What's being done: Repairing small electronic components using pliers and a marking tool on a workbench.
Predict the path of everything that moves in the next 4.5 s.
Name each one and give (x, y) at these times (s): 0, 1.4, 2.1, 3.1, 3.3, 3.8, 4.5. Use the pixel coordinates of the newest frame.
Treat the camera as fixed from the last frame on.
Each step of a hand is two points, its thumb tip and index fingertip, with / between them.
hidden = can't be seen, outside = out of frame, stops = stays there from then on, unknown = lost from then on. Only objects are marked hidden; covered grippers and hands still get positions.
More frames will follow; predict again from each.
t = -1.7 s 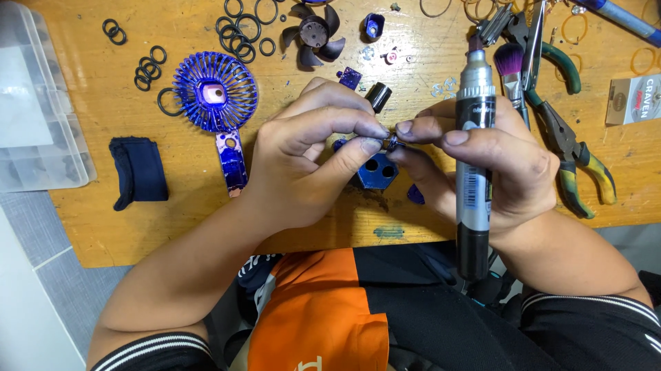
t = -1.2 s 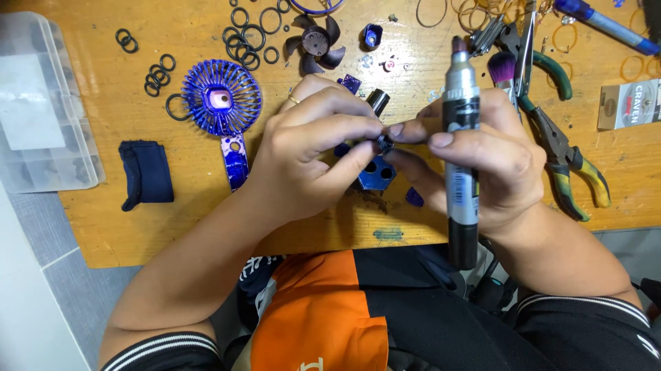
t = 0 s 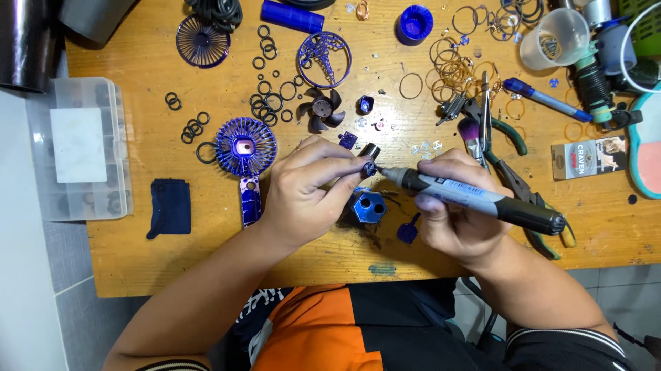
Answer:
black and grey marker pen: (470, 198) (477, 199) (483, 195) (483, 205) (483, 206) (482, 207) (485, 211)
left hand: (360, 165)/(367, 165) (365, 169)/(371, 169) (365, 170)/(372, 168) (365, 173)/(376, 170) stops
right hand: (423, 198)/(425, 166) (426, 195)/(427, 168) (435, 197)/(439, 168) (430, 206)/(434, 176) stops

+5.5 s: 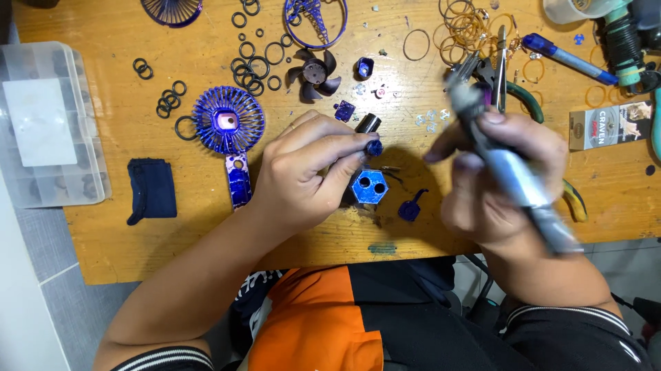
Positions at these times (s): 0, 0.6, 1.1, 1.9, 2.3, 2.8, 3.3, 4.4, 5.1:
black and grey marker pen: (508, 170) (435, 157) (491, 123) (446, 99) (437, 91) (488, 80) (501, 114) (462, 110) (450, 113)
small blue motor rotor: (374, 148) (382, 154) (384, 146) (374, 138) (374, 132) (373, 130) (382, 145) (389, 160) (384, 163)
left hand: (361, 148)/(372, 139) (372, 154)/(379, 145) (367, 148)/(373, 139) (361, 141)/(367, 130) (360, 140)/(365, 128) (356, 142)/(364, 127) (361, 142)/(369, 134) (367, 151)/(379, 148) (368, 149)/(378, 150)
right hand: (464, 158)/(491, 130) (397, 159)/(420, 144) (454, 142)/(467, 116) (439, 129)/(426, 100) (435, 125)/(420, 98) (415, 135)/(459, 86) (408, 155)/(460, 94) (404, 171)/(442, 95) (400, 175)/(430, 101)

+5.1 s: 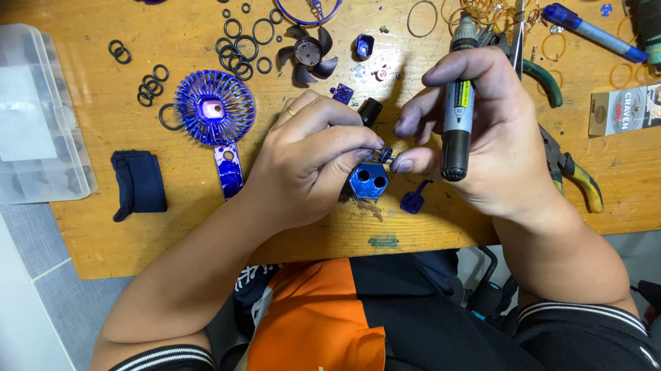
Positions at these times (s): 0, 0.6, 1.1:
black and grey marker pen: (460, 98) (449, 103) (540, 121)
right hand: (401, 169)/(437, 84) (398, 174)/(423, 92) (424, 163)/(515, 128)

